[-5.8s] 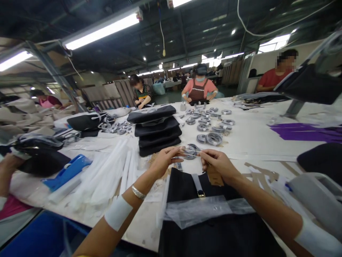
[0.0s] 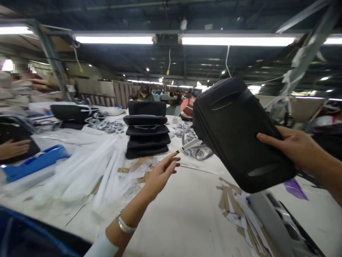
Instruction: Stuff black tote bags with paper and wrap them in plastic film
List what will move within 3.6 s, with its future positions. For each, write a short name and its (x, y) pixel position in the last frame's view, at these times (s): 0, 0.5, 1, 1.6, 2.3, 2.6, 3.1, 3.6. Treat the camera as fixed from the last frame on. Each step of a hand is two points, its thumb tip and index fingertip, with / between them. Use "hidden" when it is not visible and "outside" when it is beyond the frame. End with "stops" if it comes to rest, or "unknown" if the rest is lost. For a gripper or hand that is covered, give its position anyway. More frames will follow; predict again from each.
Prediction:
black tote bag with gold clasp: (240, 134) (193, 207) (197, 210) (189, 214) (189, 215) (199, 208) (209, 203) (198, 206)
left hand: (176, 161)/(177, 153) (150, 207)/(153, 189) (160, 214)/(162, 207) (163, 189)/(160, 198) (153, 200)/(150, 190) (175, 180)/(180, 179) (209, 171)/(204, 170) (200, 173)/(199, 171)
right hand: (255, 137)/(254, 134) (214, 226)/(202, 210) (233, 237)/(228, 208) (210, 224)/(199, 204) (216, 191)/(210, 189) (235, 208)/(219, 202) (232, 217)/(222, 200) (220, 204)/(213, 190)

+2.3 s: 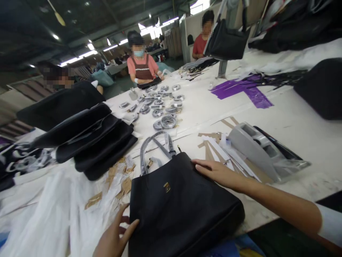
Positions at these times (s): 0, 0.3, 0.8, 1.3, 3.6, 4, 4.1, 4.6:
black tote bag with gold clasp: (179, 207) (183, 203) (192, 188) (183, 193) (168, 220) (173, 209) stops
left hand: (136, 217)/(132, 203) (149, 182)/(157, 173) (184, 141)/(181, 140) (178, 146)/(177, 143) outside/(118, 256) (127, 256)/(132, 242) outside/(131, 242) outside/(133, 240)
right hand: (196, 167)/(191, 162) (219, 184)/(203, 176) (219, 196)/(204, 174) (204, 180)/(194, 162) (214, 183)/(202, 171) (218, 188)/(213, 180) (221, 190)/(214, 181) (216, 201)/(212, 182)

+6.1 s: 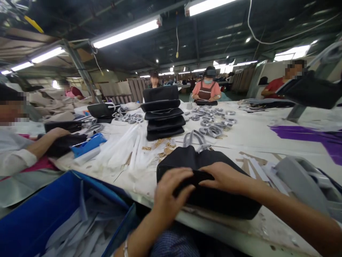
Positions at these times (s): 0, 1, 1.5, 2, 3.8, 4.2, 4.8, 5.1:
black tote bag with gold clasp: (206, 180) (207, 181) (207, 180) (203, 178) (198, 165) (196, 171) (205, 179) (208, 180)
white foam strip: hidden hidden hidden hidden (130, 143) (136, 146) (186, 127) hidden
left hand: (192, 187)/(192, 174) (172, 170)/(168, 166) (160, 158)/(164, 157) (177, 160)/(177, 159) (186, 177)/(188, 165) (189, 174)/(188, 165) (188, 173)/(186, 161) (189, 171)/(187, 161)
right hand: (199, 184)/(198, 178) (237, 181)/(242, 180) (249, 171)/(234, 169) (224, 162)/(222, 170) (121, 164)/(130, 150) (137, 145)/(138, 146) (221, 137)/(216, 130) (223, 173)/(220, 177)

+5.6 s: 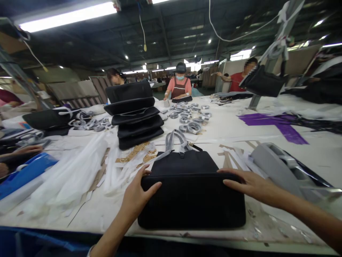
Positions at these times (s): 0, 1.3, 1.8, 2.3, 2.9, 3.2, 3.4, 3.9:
black tote bag with gold clasp: (191, 189) (189, 189) (188, 187) (180, 177) (189, 185) (195, 194) (193, 197) (197, 193)
left hand: (156, 180)/(148, 166) (194, 191)/(195, 176) (188, 187)/(188, 171) (174, 174)/(172, 158) (168, 177)/(181, 169) (180, 199)/(193, 199) (177, 226)/(183, 239) (151, 187)/(149, 181)
right hand: (225, 181)/(218, 172) (233, 182)/(230, 175) unknown

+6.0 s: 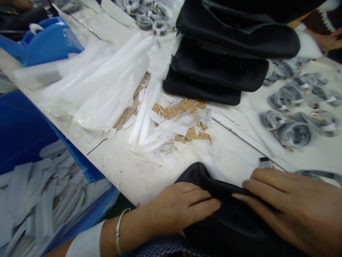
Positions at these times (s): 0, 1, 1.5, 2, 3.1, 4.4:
black tote bag with gold clasp: (240, 221) (243, 217) (242, 233) (241, 248) (248, 254) (248, 254)
clear plastic film strip: (174, 130) (174, 130) (174, 130) (174, 130) (195, 128) (192, 153)
left hand: (206, 216)/(224, 209) (191, 190)/(187, 172) (179, 191)/(183, 181) (201, 209)/(223, 200) (205, 148)/(199, 147) (215, 167)/(210, 155)
right hand: (242, 199)/(249, 195) (226, 155)/(225, 149) (228, 151)/(226, 153) (227, 150)/(225, 152) (230, 244)/(242, 216) (229, 241)/(242, 216)

